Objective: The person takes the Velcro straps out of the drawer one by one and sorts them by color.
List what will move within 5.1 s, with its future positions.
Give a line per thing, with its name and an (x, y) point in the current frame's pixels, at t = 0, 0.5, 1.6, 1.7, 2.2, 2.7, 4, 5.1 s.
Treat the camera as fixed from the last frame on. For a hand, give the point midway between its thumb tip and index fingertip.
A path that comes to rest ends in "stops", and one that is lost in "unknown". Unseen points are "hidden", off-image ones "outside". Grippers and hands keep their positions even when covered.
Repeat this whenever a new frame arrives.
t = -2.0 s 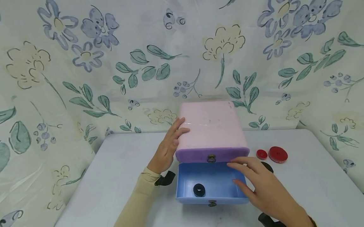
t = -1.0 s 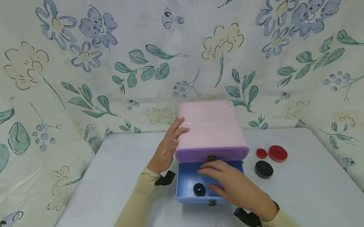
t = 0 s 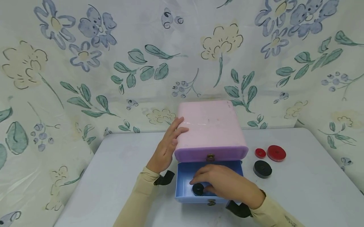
small black Velcro roll: (198, 189) (198, 189) (201, 190) (202, 188) (202, 183) (207, 181) (241, 174) (269, 166)
right hand: (189, 187) (193, 192) (192, 191) (192, 190) (192, 185) (197, 184) (229, 177) (257, 168)

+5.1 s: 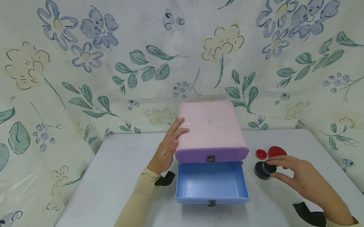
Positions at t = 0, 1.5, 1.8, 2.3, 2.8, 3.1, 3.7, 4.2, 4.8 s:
small black Velcro roll: (270, 166) (282, 165) (282, 167) (281, 168) stops
right hand: (258, 169) (270, 167) (270, 168) (270, 169) (269, 170) (269, 171) (269, 170) (266, 166) (260, 166)

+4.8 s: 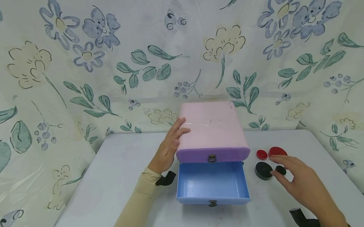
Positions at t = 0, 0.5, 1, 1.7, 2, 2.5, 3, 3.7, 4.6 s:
right hand: (261, 166) (249, 171) (241, 181) (225, 195) (217, 204) (205, 216) (202, 215) (201, 214) (204, 213)

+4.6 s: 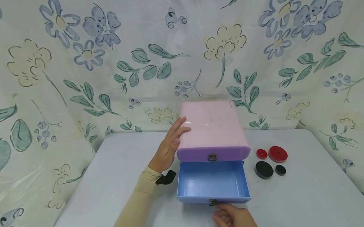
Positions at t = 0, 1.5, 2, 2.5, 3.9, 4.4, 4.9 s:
blue plastic drawer: (213, 183) (213, 183) (213, 180) (213, 178) (213, 170) stops
right hand: (204, 211) (202, 205) (202, 200) (201, 196) (202, 176) (202, 171) (202, 170)

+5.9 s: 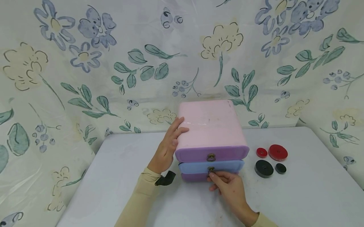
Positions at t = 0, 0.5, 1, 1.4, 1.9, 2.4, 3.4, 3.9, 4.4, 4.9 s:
right hand: (201, 173) (203, 177) (203, 181) (202, 180) (201, 179) (200, 180) (201, 181) stops

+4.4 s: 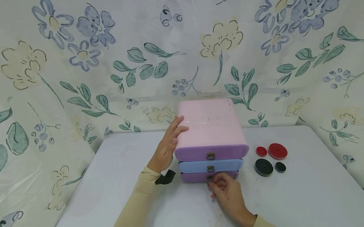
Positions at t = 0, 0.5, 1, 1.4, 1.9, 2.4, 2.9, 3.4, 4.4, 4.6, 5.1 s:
purple plastic drawer: (209, 177) (209, 177) (209, 177) (209, 178) (209, 179) (210, 179) (210, 180) (210, 182) (211, 188) (212, 189) (212, 192)
right hand: (202, 181) (202, 181) (203, 182) (204, 183) (203, 185) (204, 188) (204, 190) (205, 194) (206, 207) (207, 210) (208, 214)

